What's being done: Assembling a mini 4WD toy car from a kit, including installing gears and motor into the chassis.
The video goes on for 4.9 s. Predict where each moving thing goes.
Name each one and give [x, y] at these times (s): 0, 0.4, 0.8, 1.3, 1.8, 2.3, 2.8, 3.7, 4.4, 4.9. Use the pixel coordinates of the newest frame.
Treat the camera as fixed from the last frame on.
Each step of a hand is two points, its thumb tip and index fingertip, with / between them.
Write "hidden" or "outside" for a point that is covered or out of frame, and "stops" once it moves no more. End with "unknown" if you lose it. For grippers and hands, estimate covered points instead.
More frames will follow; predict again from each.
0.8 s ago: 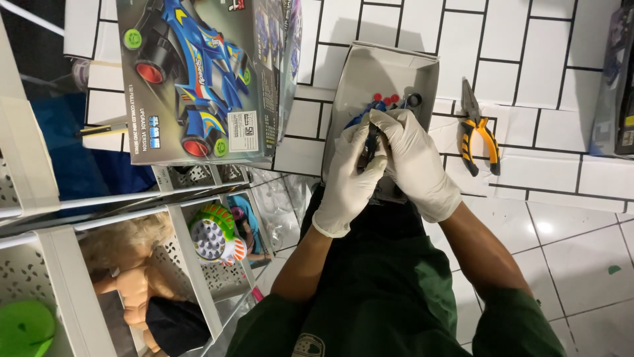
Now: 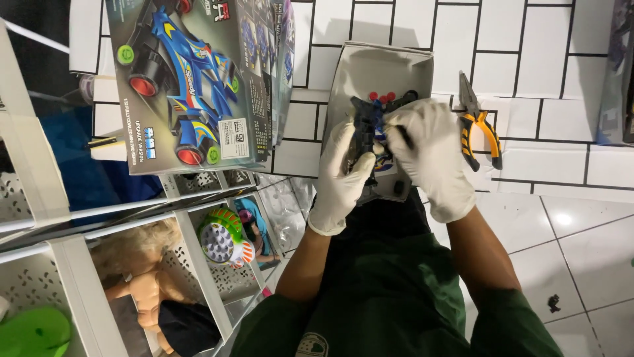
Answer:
black toy car chassis: [365, 134] [385, 137] [382, 122] [345, 137] [355, 136] [355, 136] [355, 136] [355, 136] hidden hidden
gray cardboard box tray with kit parts: [379, 109] [379, 109] [379, 109] [379, 109] [368, 124] [377, 122] [388, 102] [363, 145] hidden hidden
box lid printed with white race car: hidden hidden hidden hidden hidden hidden [455, 76] hidden [389, 59] [390, 60]
left hand: [373, 156]/[352, 122] [386, 157]/[369, 110] [337, 136]/[333, 115] [333, 139]/[331, 110] [342, 140]/[330, 108] [336, 137]/[316, 104] [329, 164]/[323, 120] [320, 182]/[311, 157] [345, 138]/[322, 100] [349, 136]/[338, 96]
right hand: [389, 126]/[391, 122] [386, 117]/[391, 91] [392, 93]/[389, 69] [374, 99]/[363, 89] [378, 54]/[407, 66] [395, 21]/[393, 54] outside unknown

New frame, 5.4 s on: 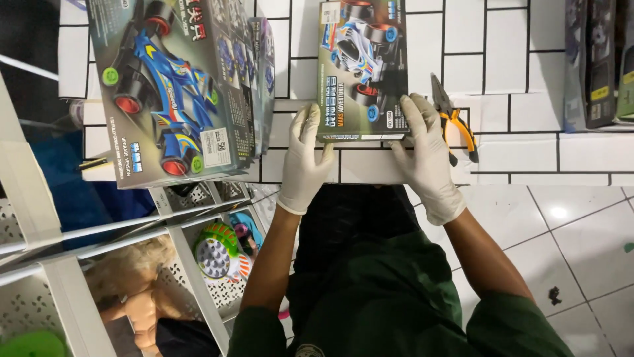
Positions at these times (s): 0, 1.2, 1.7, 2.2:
left hand: [329, 144]/[317, 104] [335, 150]/[332, 115] [337, 145]/[329, 111] [327, 135]/[321, 120]
right hand: [394, 146]/[404, 97] [389, 144]/[407, 92] [374, 137]/[387, 96] [378, 143]/[380, 103]

